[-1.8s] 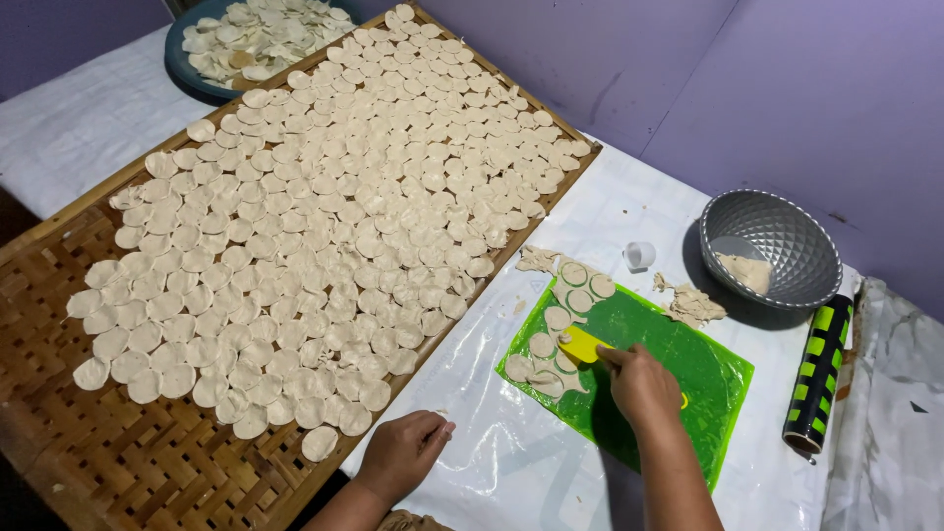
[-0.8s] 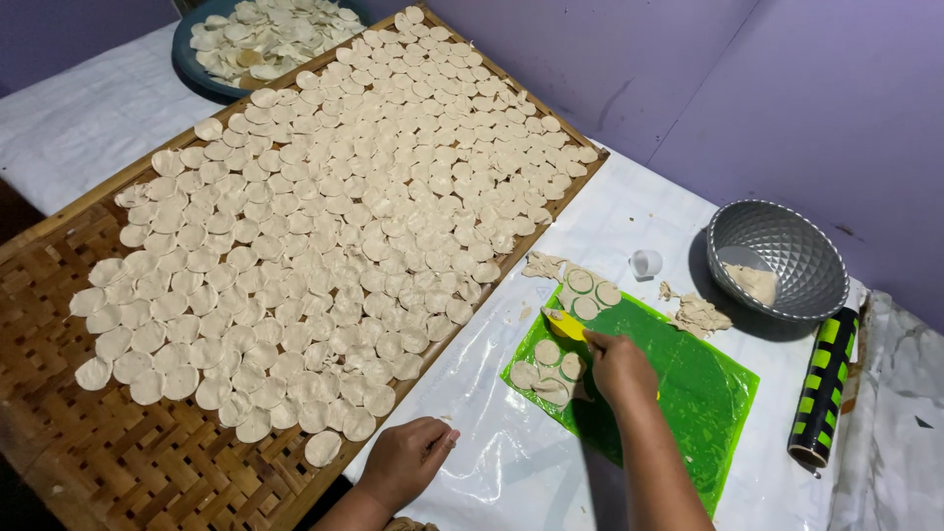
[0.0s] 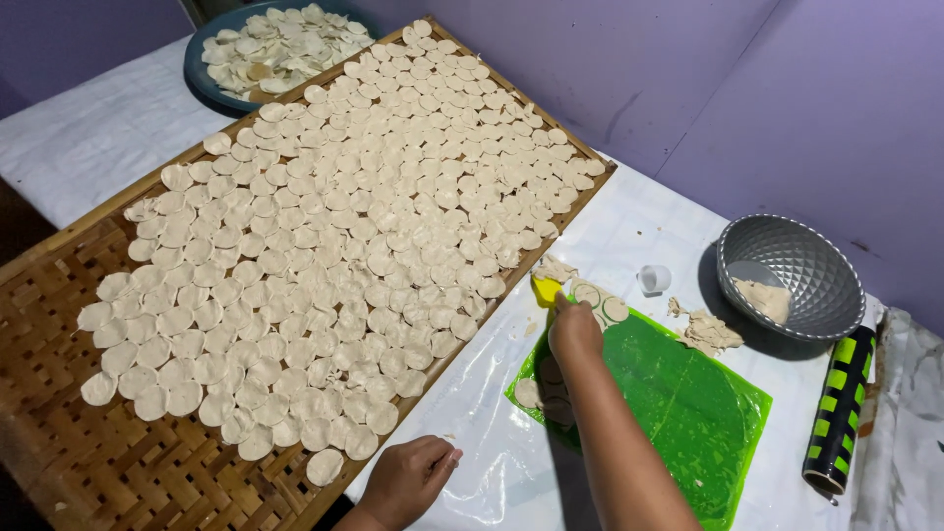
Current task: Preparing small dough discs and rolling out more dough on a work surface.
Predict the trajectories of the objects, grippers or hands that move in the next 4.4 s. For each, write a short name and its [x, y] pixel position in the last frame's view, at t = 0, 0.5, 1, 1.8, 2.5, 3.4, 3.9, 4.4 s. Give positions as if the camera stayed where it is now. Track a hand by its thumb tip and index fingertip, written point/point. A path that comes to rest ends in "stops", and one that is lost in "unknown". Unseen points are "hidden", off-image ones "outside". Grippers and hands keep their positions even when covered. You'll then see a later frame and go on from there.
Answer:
yellow plastic spatula: [555, 296] [628, 293] [581, 292] [609, 314] [683, 361] [652, 361] [650, 340] [635, 324]
ragged dough scrap: [555, 270] [634, 276] [589, 273] [623, 285] [661, 294] stops
left hand: [457, 456]/[449, 460] [456, 454]/[449, 458] [454, 455]/[447, 460] [455, 457]/[448, 458] [456, 457]/[449, 461] [456, 455]/[448, 459] [455, 455]/[448, 457] [452, 426]/[460, 447]
right hand: [562, 310]/[558, 295] [629, 308]/[628, 298] [589, 308]/[586, 295] [619, 325]/[616, 314] [683, 364]/[677, 374] [672, 376]/[656, 363] [663, 351]/[654, 344] [643, 345]/[639, 326]

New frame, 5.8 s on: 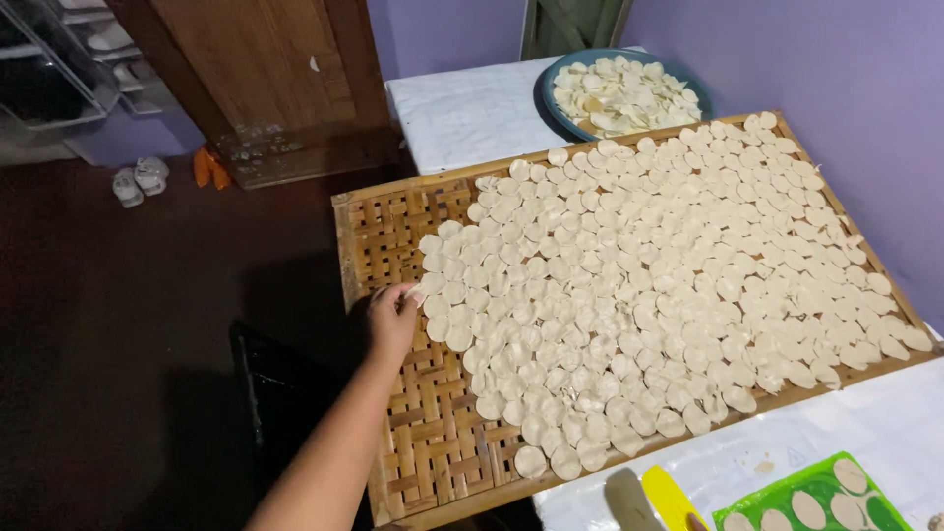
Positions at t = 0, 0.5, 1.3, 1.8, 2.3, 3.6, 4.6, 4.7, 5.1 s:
small dough disc: [416, 295] [418, 277] stops
left hand: [416, 294]/[413, 286] [415, 277]/[412, 271] [526, 347]/[523, 315] [598, 487]/[618, 459] [599, 493]/[618, 479] [594, 488]/[608, 479] stops

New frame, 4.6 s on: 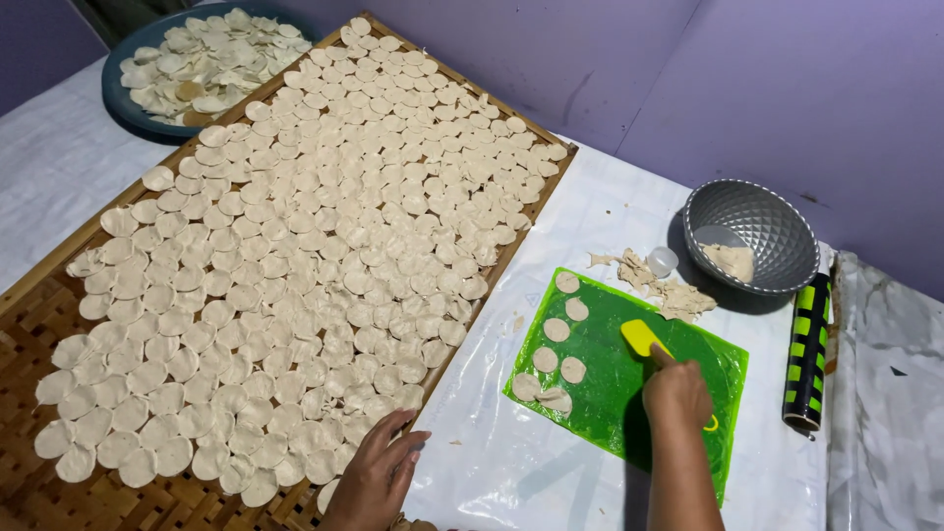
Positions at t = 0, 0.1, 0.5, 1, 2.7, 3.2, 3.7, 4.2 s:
yellow plastic spatula: [649, 347] [634, 349] [611, 335] [607, 324] hidden hidden [495, 393] [593, 364]
small dough disc: [577, 310] [577, 310] [577, 310] [576, 305] [73, 407] [80, 405] [45, 426] [45, 426]
left hand: [413, 455]/[425, 434] [414, 453]/[424, 435] [411, 453]/[424, 432] [412, 453]/[423, 435] [70, 404]/[63, 397] [56, 413]/[59, 399] [151, 405]/[98, 383] [432, 467]/[444, 441]
right hand: [664, 364]/[654, 346] [642, 367]/[637, 351] [627, 345]/[614, 335] [616, 338]/[614, 324] unknown

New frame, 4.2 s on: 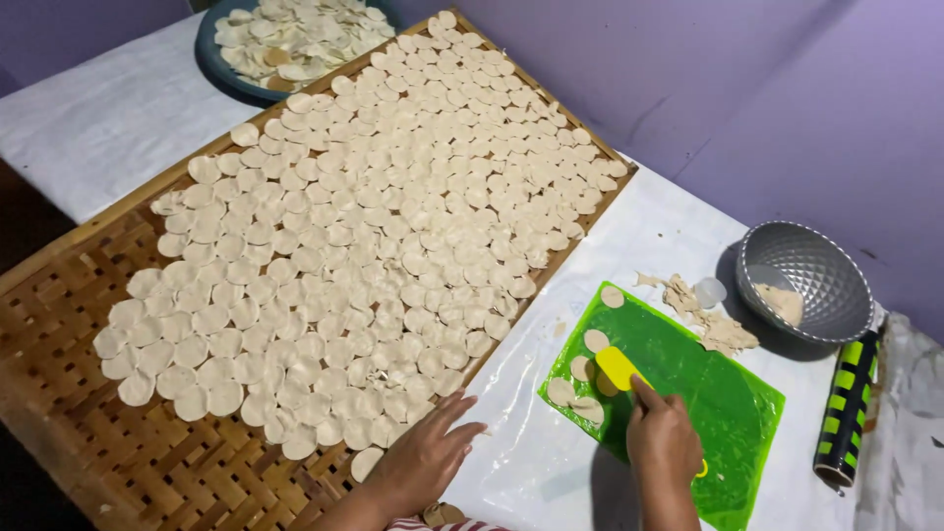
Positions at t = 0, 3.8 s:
yellow plastic spatula: [628, 378] [553, 384]
small dough disc: [596, 341] [128, 297]
left hand: [465, 449]/[479, 426] [144, 301]/[112, 280]
right hand: [635, 399]/[633, 380] [572, 397]/[565, 379]

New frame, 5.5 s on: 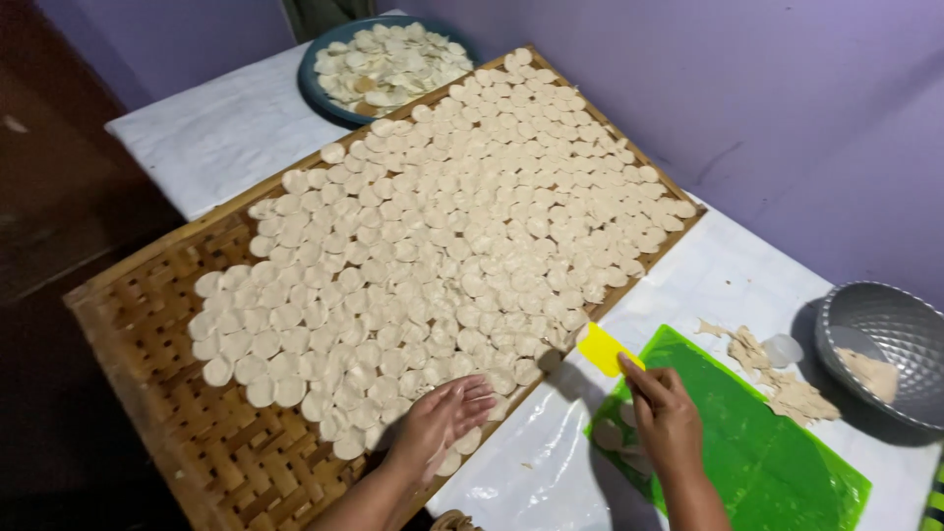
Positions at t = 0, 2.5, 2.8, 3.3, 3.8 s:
yellow plastic spatula: [614, 357] hidden [707, 445] [693, 479] [690, 466]
left hand: [459, 387]/[482, 382] [327, 305]/[302, 259] [461, 408]/[464, 357] [496, 460]/[511, 415] [493, 461]/[508, 418]

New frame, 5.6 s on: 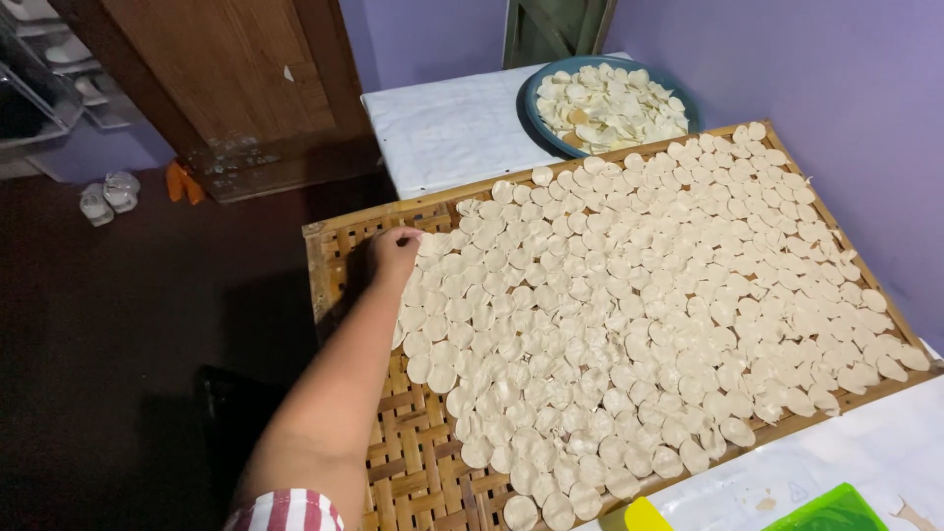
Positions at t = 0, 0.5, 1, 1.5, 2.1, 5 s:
left hand: [418, 237]/[418, 233] [403, 241]/[409, 232] [435, 266]/[430, 233] [586, 478]/[603, 448] [600, 523]/[621, 499] [491, 283]/[497, 246]

